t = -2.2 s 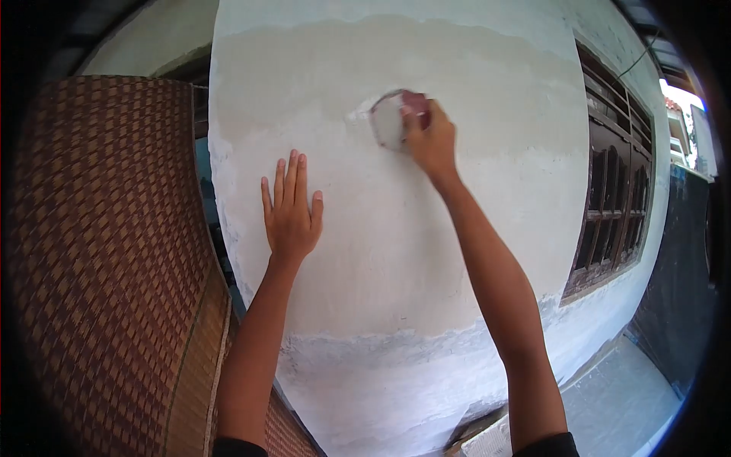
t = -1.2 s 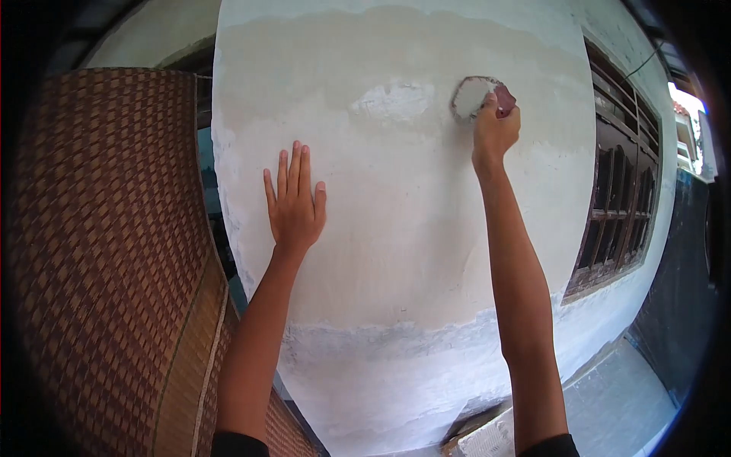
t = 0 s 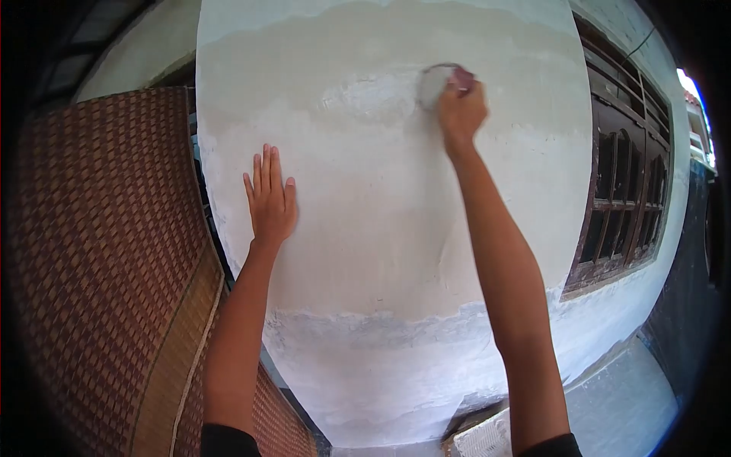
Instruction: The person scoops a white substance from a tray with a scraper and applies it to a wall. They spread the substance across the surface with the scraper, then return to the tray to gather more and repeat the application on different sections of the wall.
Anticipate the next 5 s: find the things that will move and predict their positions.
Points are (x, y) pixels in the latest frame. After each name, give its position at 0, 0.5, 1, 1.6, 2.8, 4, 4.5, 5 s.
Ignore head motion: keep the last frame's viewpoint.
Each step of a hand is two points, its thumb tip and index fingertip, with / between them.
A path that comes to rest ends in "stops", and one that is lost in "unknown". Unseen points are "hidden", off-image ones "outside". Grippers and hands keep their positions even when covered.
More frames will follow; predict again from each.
dark red plastic scraper: (444, 87) (480, 180) (534, 313) (550, 401) (513, 443) outside outside outside
left hand: (287, 181)/(274, 149) (308, 192)/(296, 164) (405, 302)/(407, 284) (475, 403)/(474, 396) outside/(457, 456) stops
right hand: (446, 81)/(455, 80) (491, 171)/(487, 173) (543, 307)/(540, 303) (555, 397)/(553, 395) (513, 442)/(516, 439) outside outside outside

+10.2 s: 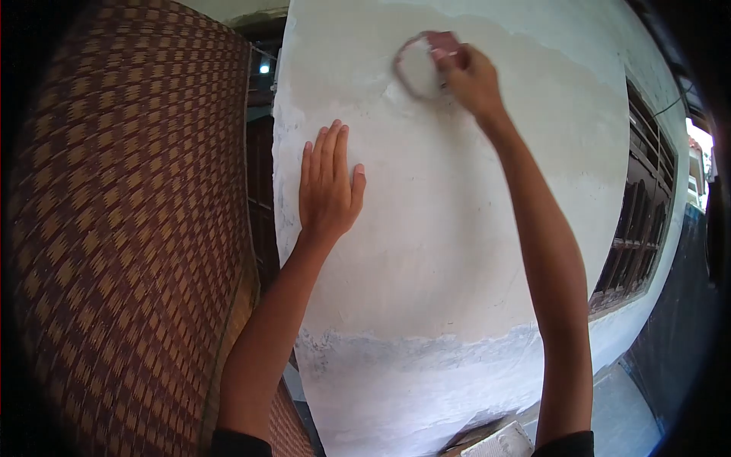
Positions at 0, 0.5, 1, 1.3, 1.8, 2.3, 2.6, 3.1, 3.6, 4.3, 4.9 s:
dark red plastic scraper: (427, 64) (453, 91) (482, 95) (474, 77) (424, 86) (452, 73) (466, 76) (457, 75) (508, 90) (517, 129) (564, 236)
left hand: (355, 168)/(345, 128) (352, 167)/(341, 126) (352, 167)/(342, 127) (352, 167)/(342, 127) (351, 167)/(341, 127) (354, 166)/(341, 126) (354, 166)/(342, 125) (355, 168)/(344, 126) (349, 169)/(338, 127) (360, 195)/(349, 154) (435, 244)/(417, 205)
right hand: (433, 57)/(446, 61) (461, 83)/(473, 89) (488, 89)/(493, 98) (474, 73)/(483, 82) (439, 74)/(452, 79) (470, 69)/(477, 78) (473, 71)/(477, 80) (462, 69)/(472, 76) (506, 86)/(508, 91) (524, 127)/(527, 130) (573, 234)/(566, 237)

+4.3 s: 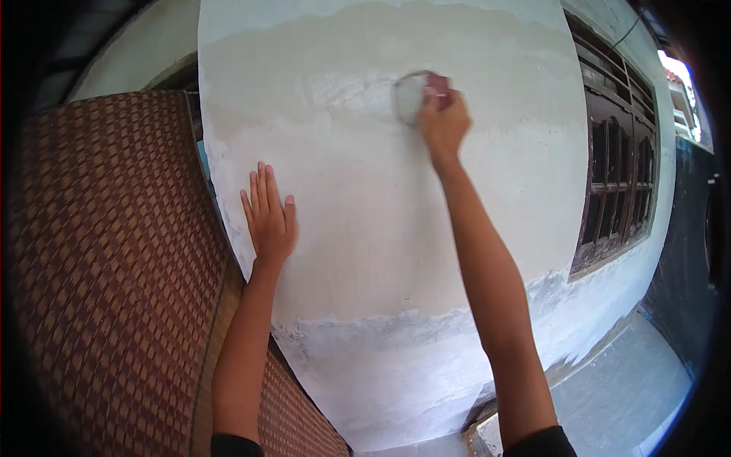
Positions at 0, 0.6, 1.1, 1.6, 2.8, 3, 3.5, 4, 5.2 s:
dark red plastic scraper: (421, 97) (511, 191) (539, 288) (559, 351) (534, 417) (533, 419) (532, 423) (516, 437) (513, 438)
left hand: (286, 197)/(268, 167) (355, 225)/(332, 195) (419, 300)/(419, 284) (484, 365)/(484, 356) (491, 447)/(484, 442) (492, 448)/(484, 443) (493, 449)/(484, 444) (492, 449)/(485, 444) (488, 444)/(485, 442)
right hand: (426, 93)/(434, 95) (521, 186)/(516, 191) (546, 285)/(542, 283) (564, 348)/(561, 346) (536, 417)/(538, 414) (534, 419)/(536, 416) (532, 424)/(533, 421) (518, 437)/(519, 434) (516, 434)/(513, 435)

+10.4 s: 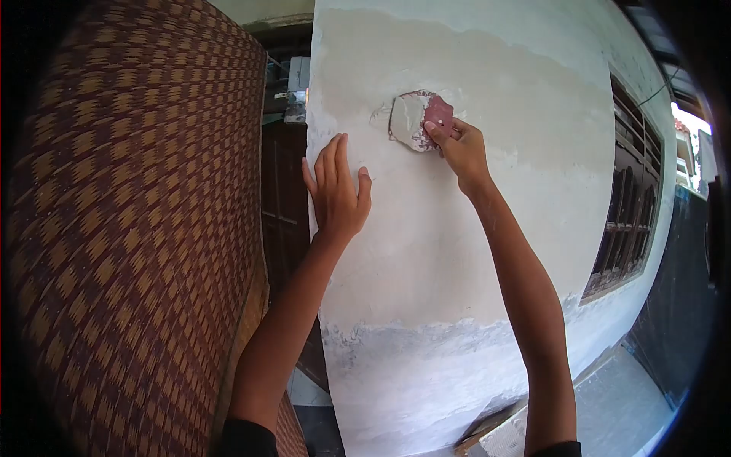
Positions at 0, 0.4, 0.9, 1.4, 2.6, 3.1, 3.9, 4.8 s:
dark red plastic scraper: (420, 120) (436, 121) (416, 124) (418, 111) (434, 105) (457, 108) (435, 106) (437, 114)
right hand: (426, 126)/(428, 127) (445, 126)/(452, 124) (430, 116)/(432, 116) (434, 105)/(436, 103) (450, 100)/(452, 99) (465, 106)/(467, 106) (444, 103)/(446, 103) (450, 105)/(455, 105)

